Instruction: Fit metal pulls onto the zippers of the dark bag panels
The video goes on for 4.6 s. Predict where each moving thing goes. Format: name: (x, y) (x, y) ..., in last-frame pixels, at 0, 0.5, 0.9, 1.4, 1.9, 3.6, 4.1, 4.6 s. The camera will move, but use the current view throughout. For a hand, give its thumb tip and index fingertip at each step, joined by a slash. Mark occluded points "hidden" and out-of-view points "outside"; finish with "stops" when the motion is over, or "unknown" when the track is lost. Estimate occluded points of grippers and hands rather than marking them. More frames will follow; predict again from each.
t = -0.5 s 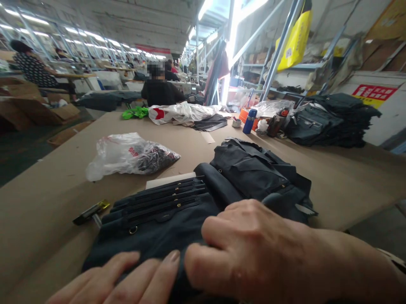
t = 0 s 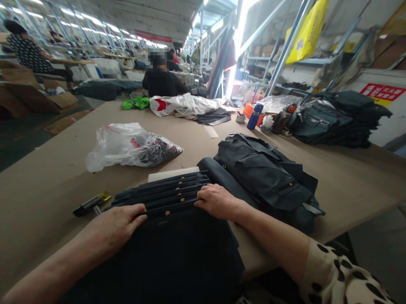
dark zippered bag panel: (166, 250) (178, 241) (192, 233) (192, 233) (192, 233) (192, 233) hidden hidden
dark zippered bag panel: (257, 186) (257, 186) (243, 194) (240, 198) (217, 212) outside (160, 265) (170, 253)
left hand: (146, 215)/(145, 222) (151, 210)/(153, 209) (166, 220)/(172, 212) (167, 220)/(171, 212) (208, 196)/(207, 196) unknown
right hand: (194, 205)/(199, 206) (190, 202)/(196, 202) (220, 179)/(222, 171) (228, 175)/(227, 174) (214, 205)/(218, 208) (211, 280)/(194, 242) (193, 210)/(200, 210) (193, 206)/(198, 206)

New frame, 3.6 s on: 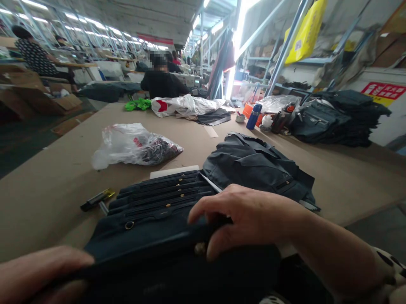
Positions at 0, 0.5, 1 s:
dark zippered bag panel: (174, 274) (162, 251) (169, 243)
right hand: (205, 257)/(191, 227) (193, 205)/(199, 205) (193, 202)/(197, 202)

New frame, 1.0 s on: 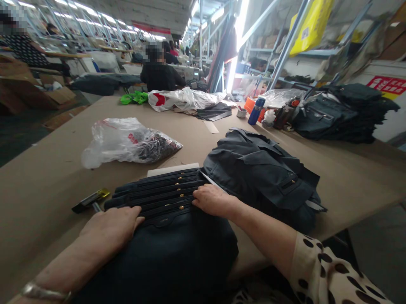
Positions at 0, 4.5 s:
dark zippered bag panel: (260, 176) (177, 253)
right hand: (193, 202)/(198, 202) (197, 210)/(199, 206)

